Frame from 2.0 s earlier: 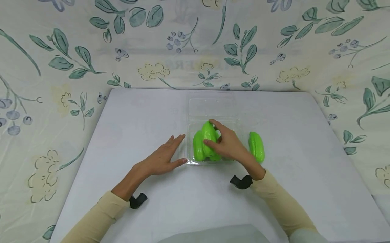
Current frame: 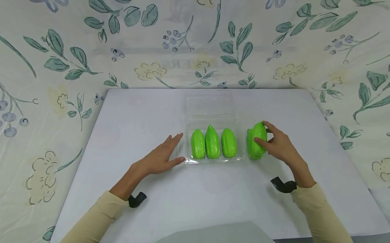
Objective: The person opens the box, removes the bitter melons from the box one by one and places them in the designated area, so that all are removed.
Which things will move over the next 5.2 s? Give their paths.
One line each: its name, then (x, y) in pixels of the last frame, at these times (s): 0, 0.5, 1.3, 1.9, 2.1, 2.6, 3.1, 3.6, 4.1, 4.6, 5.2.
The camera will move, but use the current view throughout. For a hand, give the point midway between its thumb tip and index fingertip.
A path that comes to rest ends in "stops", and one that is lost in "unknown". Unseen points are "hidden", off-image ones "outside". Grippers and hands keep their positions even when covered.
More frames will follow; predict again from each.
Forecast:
green bitter melon: (260, 138) (266, 139) (269, 142) (265, 144) stops
right hand: (255, 130) (261, 130) (264, 133) (263, 136) (264, 135) (264, 131) (252, 128) (238, 129) (227, 133) (222, 137) (219, 139)

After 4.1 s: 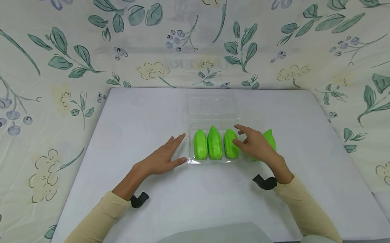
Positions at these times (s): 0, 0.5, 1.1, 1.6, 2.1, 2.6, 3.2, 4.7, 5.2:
green bitter melon: (231, 144) (231, 144) (229, 143) (227, 142) (229, 139) (234, 135) (247, 132) (281, 136) (284, 138)
right hand: (230, 134) (225, 138) (222, 140) (220, 141) (220, 140) (226, 136) (240, 134) (274, 136) (277, 139)

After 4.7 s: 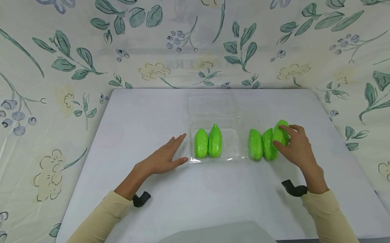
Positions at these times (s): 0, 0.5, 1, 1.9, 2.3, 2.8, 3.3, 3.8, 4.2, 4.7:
right hand: (274, 135) (278, 137) (278, 139) (275, 140) (277, 138) (274, 133) (268, 131) (256, 129) (242, 129) (228, 130)

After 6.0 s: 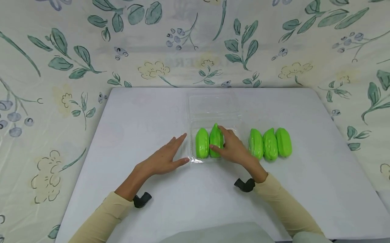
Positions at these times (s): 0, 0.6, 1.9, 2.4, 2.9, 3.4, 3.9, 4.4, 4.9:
green bitter melon: (216, 140) (217, 140) (232, 132) (239, 130) (246, 130) (252, 130) (258, 129) (266, 128) (272, 130)
right hand: (210, 136) (211, 137) (228, 129) (236, 128) (244, 127) (250, 127) (257, 126) (264, 125) (271, 126)

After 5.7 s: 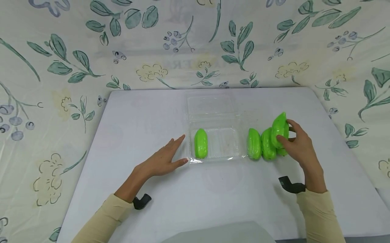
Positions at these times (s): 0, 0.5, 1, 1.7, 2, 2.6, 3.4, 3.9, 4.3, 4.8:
green bitter melon: (280, 131) (285, 132) (290, 134) (298, 135) (301, 137) (300, 141) (297, 143) stops
right hand: (279, 127) (285, 127) (290, 129) (299, 131) (303, 134) (302, 137) (300, 138) (301, 136) (298, 133) (282, 125)

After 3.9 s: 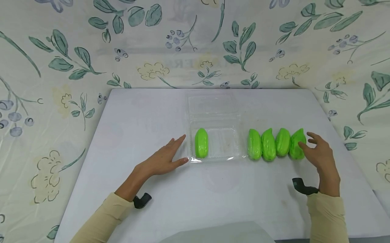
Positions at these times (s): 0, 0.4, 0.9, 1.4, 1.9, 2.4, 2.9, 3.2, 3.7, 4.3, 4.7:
right hand: (301, 137) (299, 134) (283, 126) (266, 124) (254, 125) (245, 128) (238, 130) (235, 130) (228, 128) (215, 129) (205, 133)

